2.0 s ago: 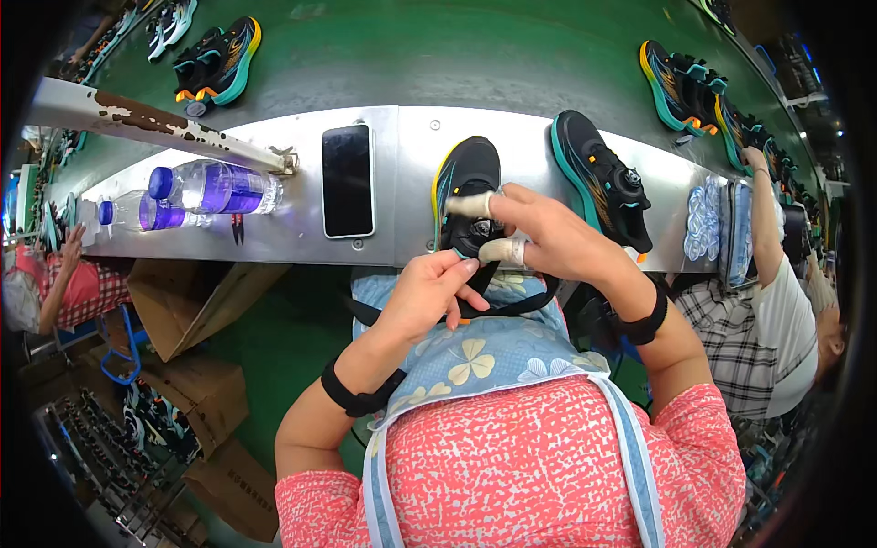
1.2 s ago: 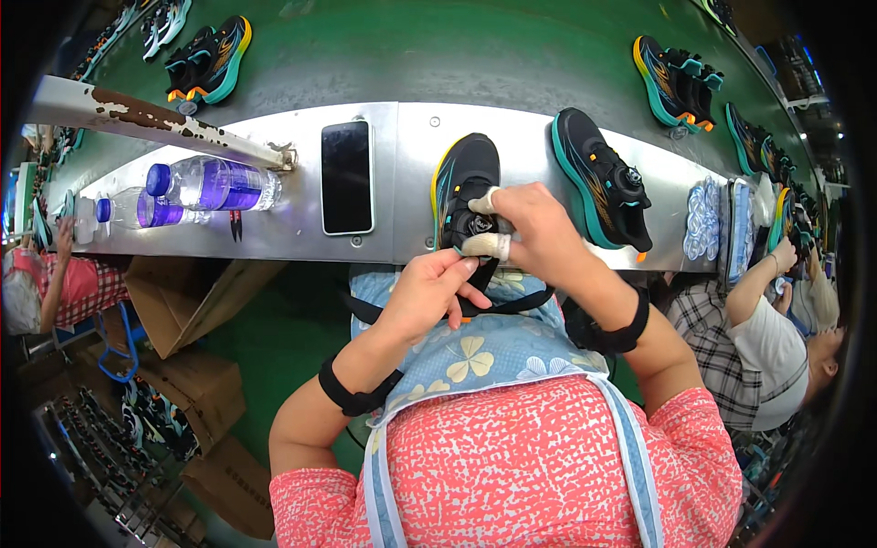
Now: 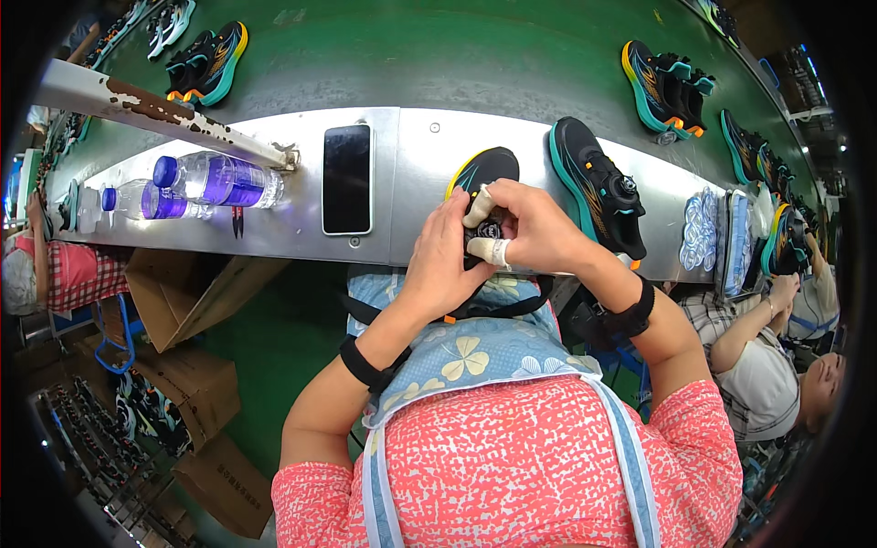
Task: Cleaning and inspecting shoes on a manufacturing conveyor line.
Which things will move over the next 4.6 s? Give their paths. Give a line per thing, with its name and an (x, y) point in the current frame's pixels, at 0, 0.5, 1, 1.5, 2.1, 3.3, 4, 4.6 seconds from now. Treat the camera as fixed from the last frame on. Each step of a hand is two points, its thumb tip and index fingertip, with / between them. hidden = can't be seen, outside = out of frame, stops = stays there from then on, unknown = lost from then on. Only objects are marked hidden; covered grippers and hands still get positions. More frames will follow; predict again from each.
black sneaker with teal and yellow sole, left foot: (476, 212) (478, 208) (475, 224) (463, 212) (363, 22) (313, 31) stops
black sneaker with teal and yellow sole, right foot: (598, 188) (598, 188) (590, 192) (522, 220) (419, 34) (370, 33) stops
black sneaker with teal and yellow sole, right foot: (688, 95) (688, 95) (688, 95) (688, 95) (688, 95) (489, 228) (515, 232) (508, 249)
right hand: (479, 250)/(476, 223) (493, 247)/(501, 223) (588, 175)/(575, 162) (546, 219)/(540, 194) (627, 128)/(636, 95) (551, 239)/(536, 182) (535, 247)/(500, 213) (544, 253)/(517, 208)

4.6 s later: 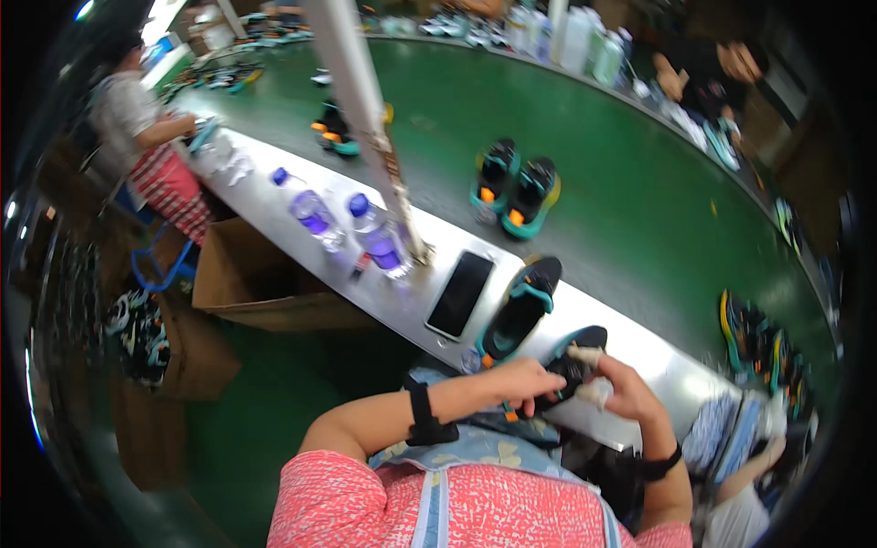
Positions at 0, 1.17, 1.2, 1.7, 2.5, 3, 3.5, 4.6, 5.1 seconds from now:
black sneaker with teal and yellow sole, right foot: (565, 370) (578, 344) stops
left hand: (565, 381)/(550, 400) (547, 390)/(543, 405) (547, 390)/(544, 405) (548, 390)/(544, 401) (549, 389)/(544, 403) (547, 390)/(546, 402) (548, 389)/(547, 402) (559, 393)/(552, 337) (560, 395)/(548, 335)
right hand: (579, 393)/(573, 355) (561, 380)/(574, 359) (562, 381)/(576, 363) (558, 378)/(573, 357) (561, 383)/(575, 357) (562, 386)/(568, 354) (555, 388)/(563, 362) (570, 387)/(571, 353) (560, 373)/(567, 352)

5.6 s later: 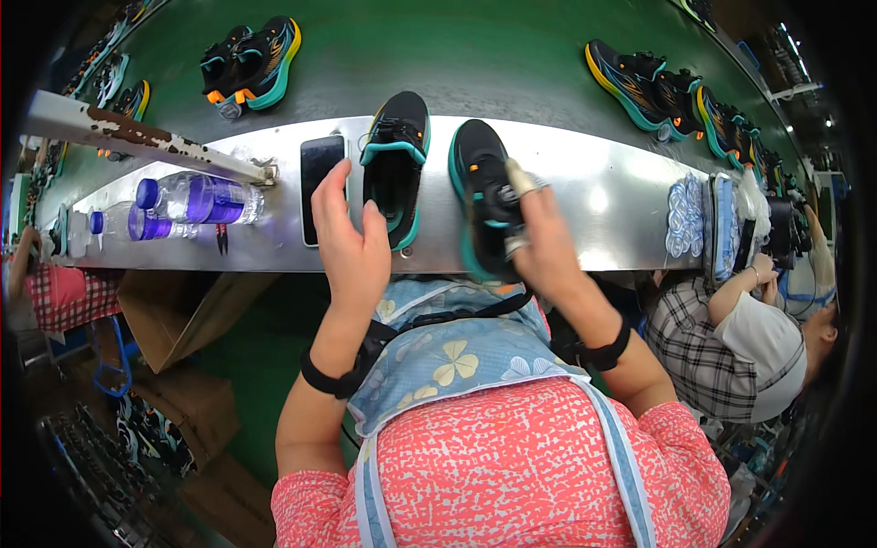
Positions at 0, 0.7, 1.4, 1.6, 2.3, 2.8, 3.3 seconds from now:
black sneaker with teal and yellow sole, left foot: (395, 167) (457, 217) (449, 212) stops
black sneaker with teal and yellow sole, right foot: (488, 199) (561, 178) stops
left hand: (366, 205)/(348, 167) (417, 231)/(422, 212) (450, 266)/(460, 281) (448, 266)/(460, 280) (453, 267)/(462, 279) (447, 266)/(460, 274) (445, 266)/(459, 270)
right hand: (525, 239)/(516, 165) (466, 258)/(440, 224) (465, 257)/(458, 218) (469, 258)/(458, 221) (462, 257)/(457, 225) (460, 251)/(456, 214) (465, 272)/(451, 229)

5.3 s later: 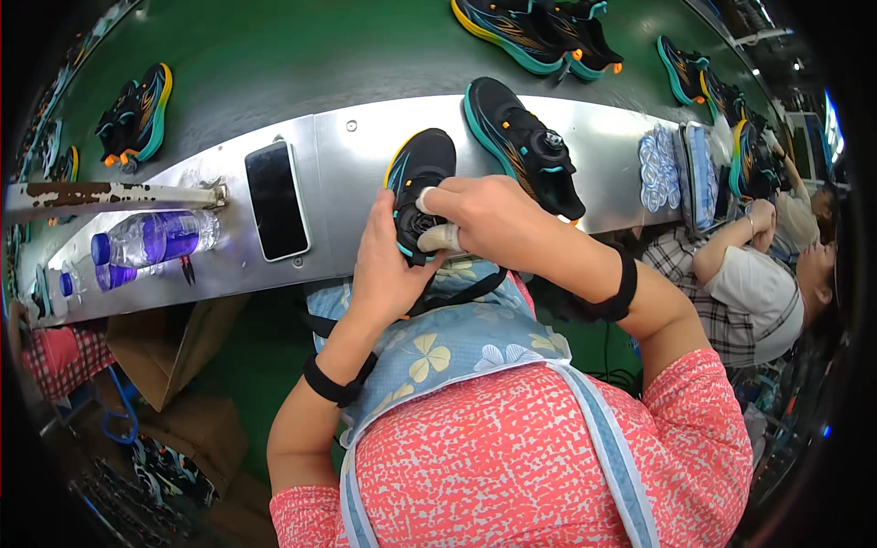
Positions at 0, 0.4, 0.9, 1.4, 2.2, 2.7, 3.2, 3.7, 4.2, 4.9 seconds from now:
black sneaker with teal and yellow sole, left foot: (418, 192) (414, 196) (420, 211) (393, 172) (232, 70) stops
black sneaker with teal and yellow sole, right foot: (523, 147) (523, 147) (514, 160) (460, 169) (304, 40) stops
black sneaker with teal and yellow sole, left foot: (510, 33) (510, 33) (510, 33) (510, 33) (481, 27) (355, 171) stops
black sneaker with teal and yellow sole, right foot: (581, 37) (581, 37) (581, 37) (581, 37) (550, 21) (457, 174) (405, 236) (406, 231) (430, 246) (423, 230)
left hand: (436, 254)/(389, 190) (434, 258)/(380, 194) (435, 305)/(429, 271) (442, 264)/(440, 228) (392, 227)/(398, 215) (348, 202)/(326, 173) (380, 298)/(379, 283) (405, 251)/(398, 237) (417, 257)/(421, 264) (449, 260)/(452, 275)
right hand: (430, 240)/(436, 209) (427, 246)/(439, 222) (540, 181)/(534, 150) (489, 249)/(488, 184) (525, 70)/(519, 43) (417, 313)/(381, 262) (470, 232)/(420, 179) (461, 234)/(401, 206) (478, 236)/(440, 214) (464, 251)/(455, 219)

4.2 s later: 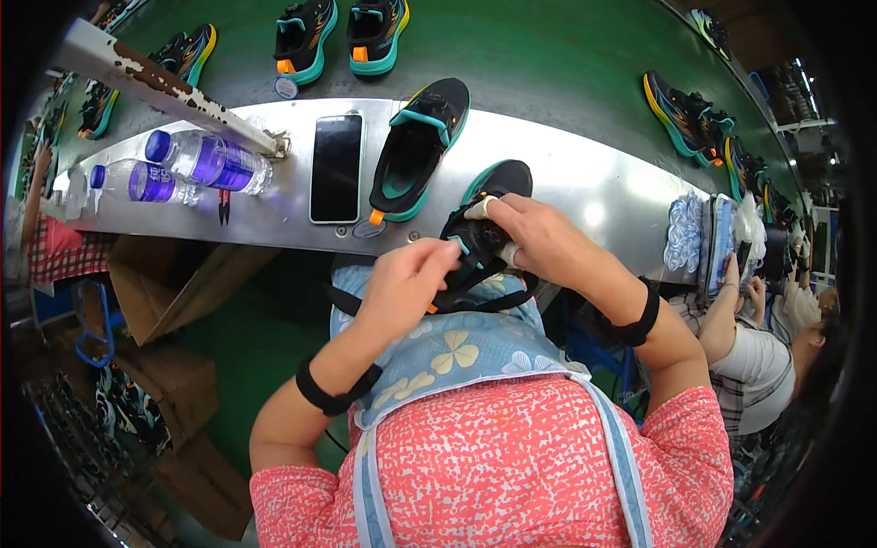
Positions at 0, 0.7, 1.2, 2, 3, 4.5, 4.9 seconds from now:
black sneaker with teal and yellow sole, right foot: (484, 226) (484, 214) (490, 220) (487, 221) (491, 220) (500, 218) (597, 201)
left hand: (453, 250)/(454, 260) (481, 261)/(479, 278) (449, 269)/(456, 280) (471, 276)/(477, 285) (476, 277)/(485, 278) (491, 283)/(491, 246) (381, 167)/(375, 145)
right hand: (512, 246)/(483, 216) (497, 255)/(496, 224) (461, 258)/(477, 233) (480, 277)/(490, 246) (486, 263)/(492, 225) (533, 256)/(531, 192) (601, 215)/(601, 167)

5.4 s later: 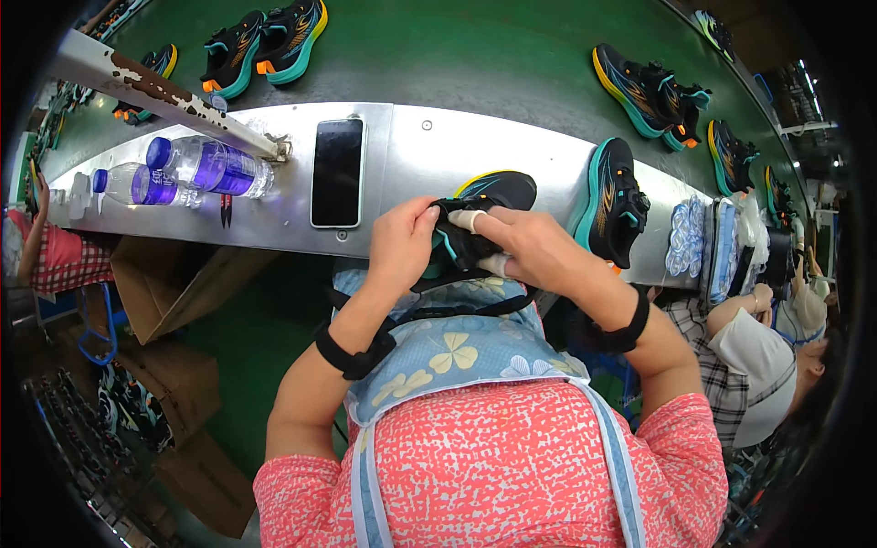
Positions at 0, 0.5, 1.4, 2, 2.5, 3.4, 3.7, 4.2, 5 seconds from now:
black sneaker with teal and yellow sole, left foot: (473, 219) (459, 223) (464, 220) (466, 219) (466, 218) (469, 235) (476, 220) (481, 219) (502, 202)
black sneaker with teal and yellow sole, right foot: (611, 203) (611, 203) (611, 203) (611, 203) (611, 203) (611, 203) (611, 203) (611, 203) (562, 201)
left hand: (434, 213)/(436, 205) (460, 258)/(460, 277) (461, 267)/(468, 281) (462, 267)/(473, 276) (462, 267)/(473, 272) (446, 279)/(435, 250) (484, 271)/(456, 201) (489, 275)/(451, 203) (504, 286)/(546, 260)
right hand: (486, 257)/(463, 206) (488, 264)/(459, 216) (479, 263)/(476, 222) (485, 266)/(479, 226) (484, 255)/(476, 216) (510, 238)/(505, 199) (476, 261)/(473, 225) (479, 256)/(491, 229) (605, 180)/(577, 175)

